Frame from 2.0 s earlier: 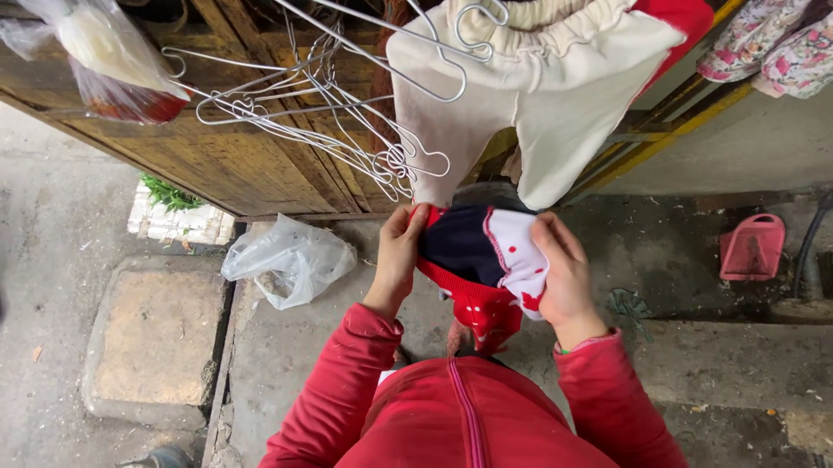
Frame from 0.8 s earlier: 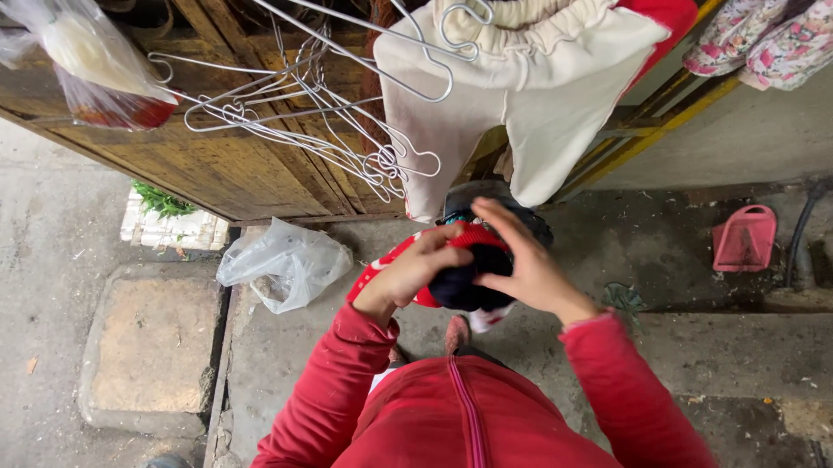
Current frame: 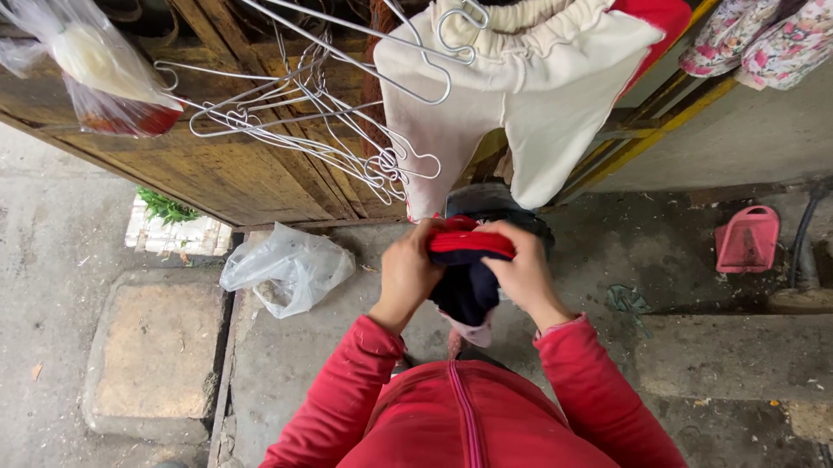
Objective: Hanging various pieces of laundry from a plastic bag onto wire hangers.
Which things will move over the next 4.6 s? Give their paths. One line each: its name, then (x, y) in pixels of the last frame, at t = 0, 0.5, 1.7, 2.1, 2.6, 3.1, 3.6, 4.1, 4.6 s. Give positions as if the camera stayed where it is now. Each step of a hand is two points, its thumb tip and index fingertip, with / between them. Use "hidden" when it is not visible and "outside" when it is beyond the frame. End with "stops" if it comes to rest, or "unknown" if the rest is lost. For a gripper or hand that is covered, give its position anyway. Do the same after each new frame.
navy child's sweater with red trim and white patterned sleeves: (465, 277) (467, 290) (465, 276) (451, 269) (453, 269) (472, 280) (459, 269) (466, 286) (438, 268)
left hand: (438, 253)/(442, 227) (458, 264)/(446, 241) (467, 269)/(455, 240) (435, 253)/(436, 226) (451, 260)/(427, 229) (462, 264)/(454, 245) (443, 248)/(439, 226) (445, 259)/(454, 202) (404, 225)/(409, 225)
right hand: (483, 258)/(482, 235) (486, 249)/(482, 229) (478, 249)/(474, 226) (455, 279)/(450, 247) (472, 264)/(465, 238) (478, 266)/(485, 240) (474, 249)/(477, 222) (485, 216)/(486, 208) (592, 208)/(595, 205)

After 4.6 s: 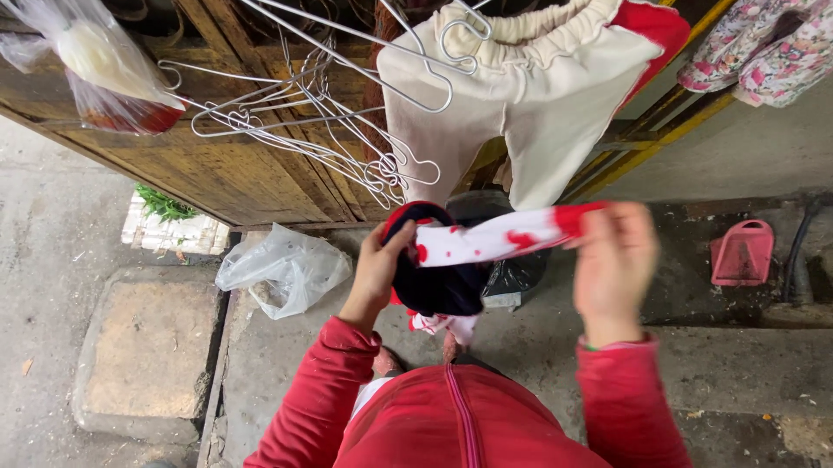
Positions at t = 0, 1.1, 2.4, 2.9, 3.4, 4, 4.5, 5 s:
navy child's sweater with red trim and white patterned sleeves: (442, 270) (463, 277) (463, 268) (452, 270) (461, 237) (480, 257) (429, 252) (439, 241)
left hand: (410, 226)/(414, 226) (425, 249)/(438, 245) (456, 259)/(429, 223) (411, 215)/(435, 223) (357, 205)/(384, 210) (444, 234)/(454, 219) (382, 211)/(418, 210) (384, 257)/(360, 218)
right hand: (597, 214)/(601, 211) (494, 241)/(488, 244) (494, 232)/(481, 229) (498, 225)/(506, 221) (556, 241)/(556, 219) (531, 210)/(518, 198) (455, 269)/(461, 240) (509, 212)/(514, 204)

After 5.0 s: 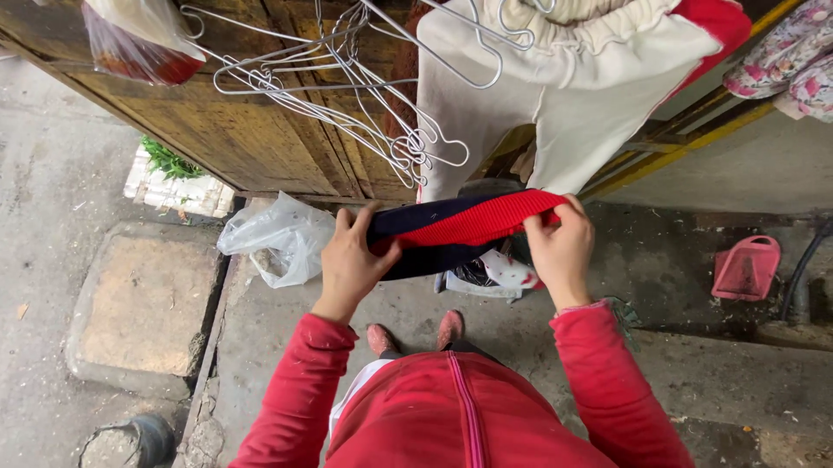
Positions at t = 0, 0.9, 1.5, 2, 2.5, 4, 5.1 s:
navy child's sweater with red trim and white patterned sleeves: (456, 234) (410, 252) (432, 251) (395, 251) (404, 240) (373, 254) (397, 223)
white wire hanger: (475, 23) (475, 23) (475, 23) (475, 23) (475, 23) outside (494, 231)
left hand: (398, 245)/(378, 203) (444, 219)/(439, 215) (421, 222)/(433, 232) (356, 205)/(387, 204) (322, 212)/(313, 207) (333, 196)/(327, 189) (460, 270)/(456, 248)
right hand: (530, 211)/(536, 203) (432, 258)/(441, 197) (462, 274)/(499, 193) (422, 257)/(410, 216) (457, 191)/(442, 177) (550, 69)/(537, 59) (466, 240)/(455, 223)

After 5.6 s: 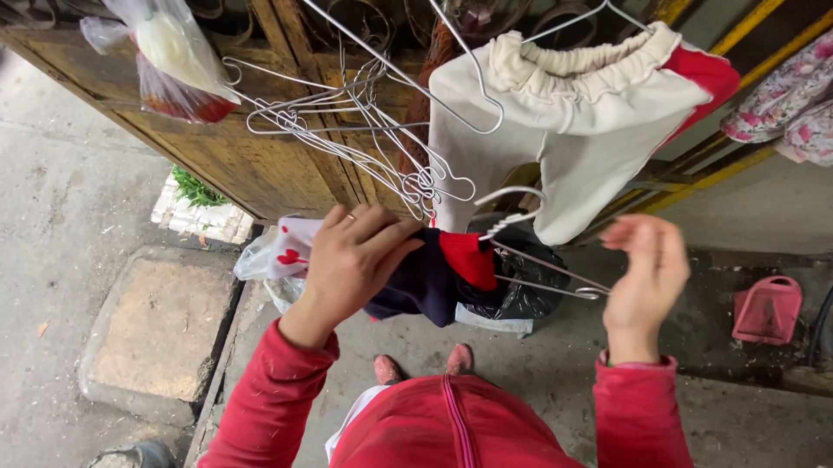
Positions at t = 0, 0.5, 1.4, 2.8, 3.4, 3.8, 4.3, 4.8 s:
navy child's sweater with red trim and white patterned sleeves: (414, 270) (381, 264) (429, 279) (617, 234) (595, 121) (551, 109) stops
white wire hanger: (501, 254) (478, 255) (420, 230) (659, 138) (618, 0) hidden hidden hidden
red garment with checked trim: hidden hidden hidden hidden (508, 274) (508, 274) (508, 274) (481, 285)
left hand: (417, 249)/(418, 227) (365, 235)/(360, 213) (294, 225)/(291, 216) (464, 186)/(473, 183) (447, 119)/(436, 86) (491, 179)/(480, 133) (538, 263)/(539, 214) (475, 295)/(479, 273)
right hand: (629, 227)/(611, 223) (487, 272)/(467, 257) (590, 284)/(578, 282) (769, 196)/(781, 185) (719, 61)/(721, 64) (693, 90)/(753, 51) (520, 280)/(521, 277) (473, 281)/(491, 281)

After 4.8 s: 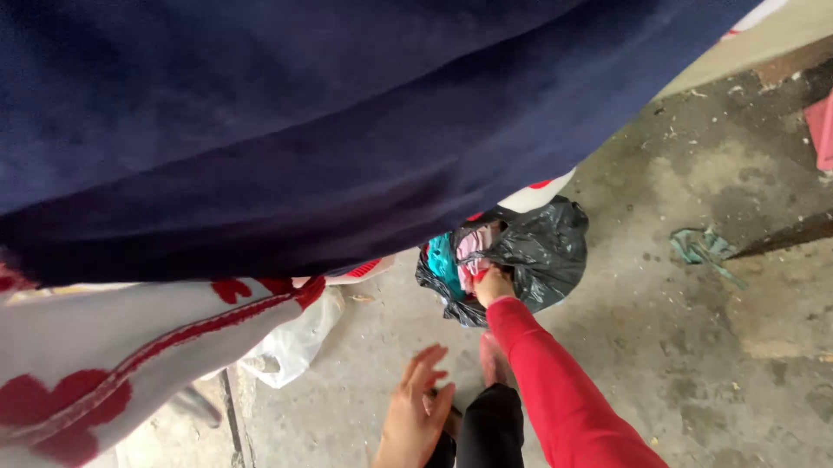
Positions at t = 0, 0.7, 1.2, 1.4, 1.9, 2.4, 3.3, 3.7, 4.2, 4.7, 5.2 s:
red garment with checked trim: (480, 276) (484, 260) (468, 291) (450, 346) outside outside outside outside outside outside outside
left hand: (448, 387)/(440, 347) (447, 391)/(445, 367) (447, 368)/(440, 343) (458, 399)/(423, 357) outside outside outside outside outside outside/(265, 422) outside
right hand: (468, 276)/(491, 264) (508, 264)/(512, 265) (500, 287)/(500, 282) (483, 347)/(479, 336) outside outside outside/(366, 449) outside outside outside outside

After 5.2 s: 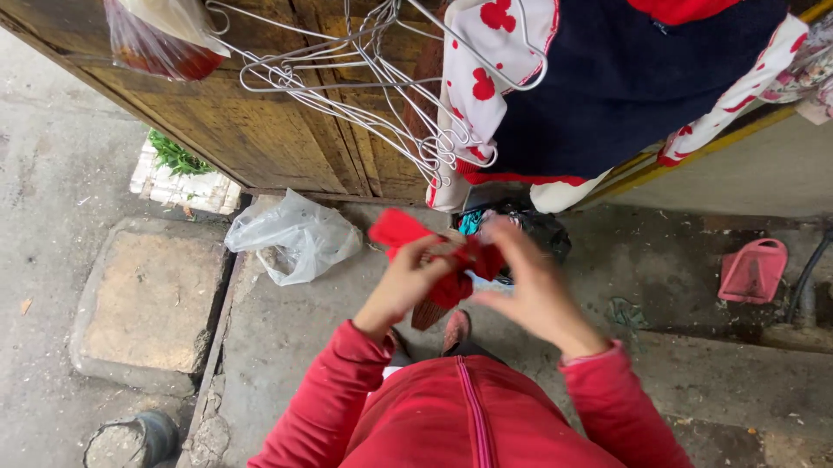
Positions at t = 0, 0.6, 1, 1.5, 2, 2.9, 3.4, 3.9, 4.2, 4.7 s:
red garment with checked trim: (436, 260) (463, 264) (459, 281) (463, 299) (445, 270) (462, 267) (484, 269) (443, 250) (431, 245) (475, 272)
left hand: (447, 262)/(451, 247) (422, 241)/(415, 212) (417, 234)/(417, 211) (450, 254)/(472, 269) (413, 255)/(415, 247) (442, 234)/(448, 230) (453, 273)/(439, 268) (416, 210)/(448, 208) (406, 198)/(404, 212) (423, 243)/(421, 220)
right hand: (475, 291)/(488, 230) (463, 281)/(469, 235) (497, 273)/(475, 255) (499, 236)/(498, 235) (495, 256)/(492, 267) (502, 268)/(491, 254) (534, 226)/(483, 220) (484, 269)/(495, 223) (498, 236)/(487, 217) (491, 226)/(488, 239)

